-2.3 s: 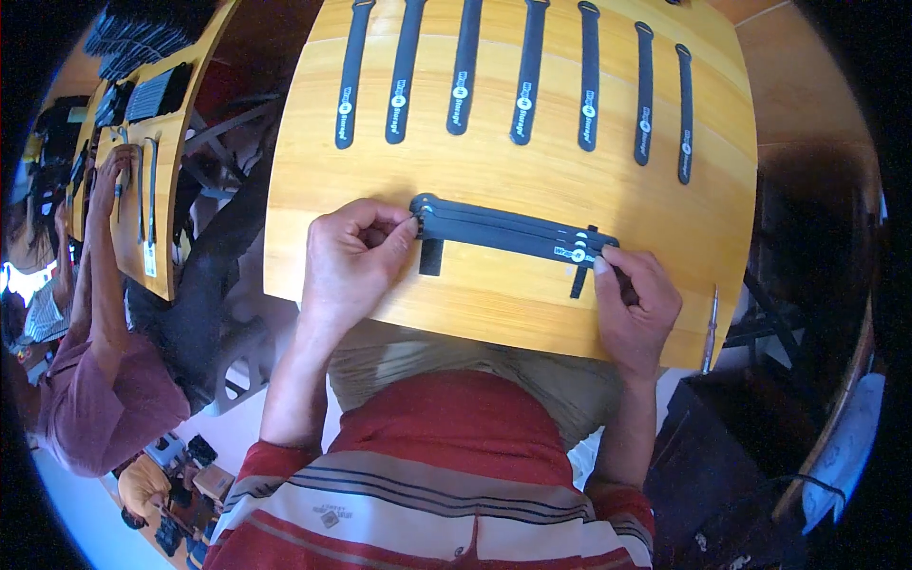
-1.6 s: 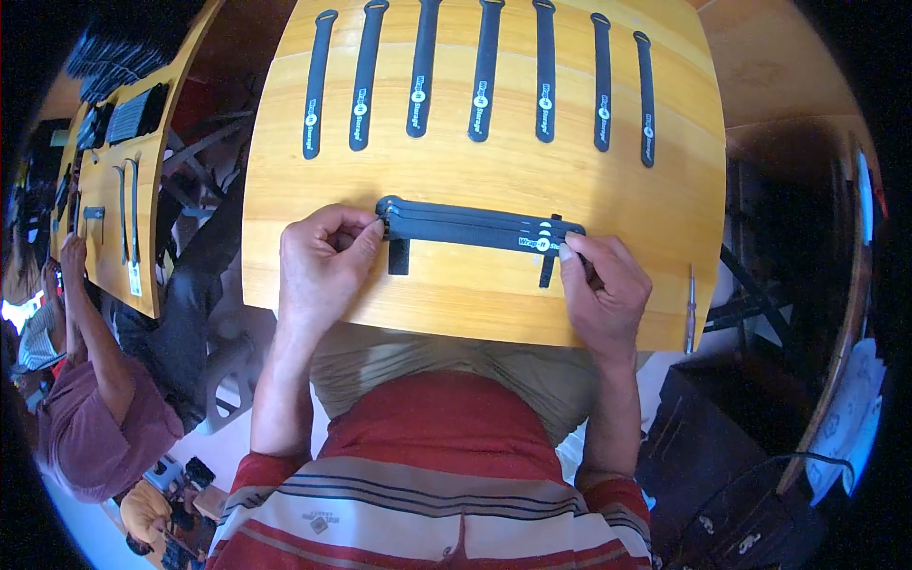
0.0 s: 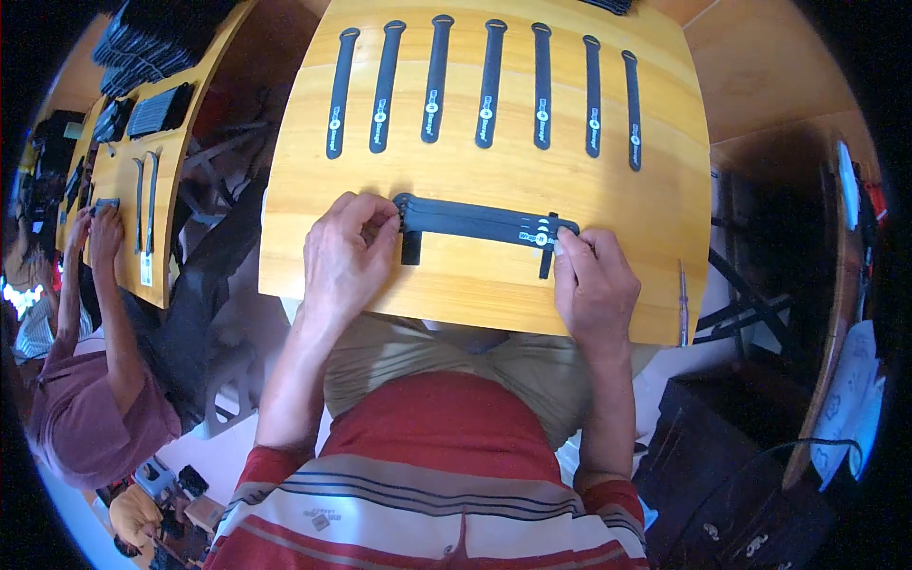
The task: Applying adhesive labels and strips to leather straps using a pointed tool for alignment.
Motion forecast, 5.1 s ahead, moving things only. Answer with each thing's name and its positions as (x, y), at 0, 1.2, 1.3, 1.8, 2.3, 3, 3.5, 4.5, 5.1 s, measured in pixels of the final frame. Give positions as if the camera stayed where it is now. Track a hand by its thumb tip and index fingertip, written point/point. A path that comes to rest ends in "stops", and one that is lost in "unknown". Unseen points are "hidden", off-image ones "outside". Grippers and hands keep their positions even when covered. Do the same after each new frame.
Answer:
black strap with logo: (634, 110) (634, 110) (634, 110) (636, 158) (631, 275) (559, 378) (496, 331) (483, 239) (480, 238)
left hand: (392, 224)/(387, 217) (403, 278)/(403, 221) (401, 279)/(402, 221) (403, 278)/(406, 220) (406, 275)/(402, 217) (550, 362)/(565, 355) (424, 284)/(432, 277) (390, 231)/(390, 232) (391, 238)/(390, 235)
right hand: (563, 255)/(566, 236) (539, 279)/(557, 246) (549, 259)/(563, 230) (602, 236)/(631, 209) (594, 341)/(607, 322) (537, 434)/(536, 441) (559, 376)/(565, 364) (575, 265)/(577, 251) (575, 261)/(579, 251)

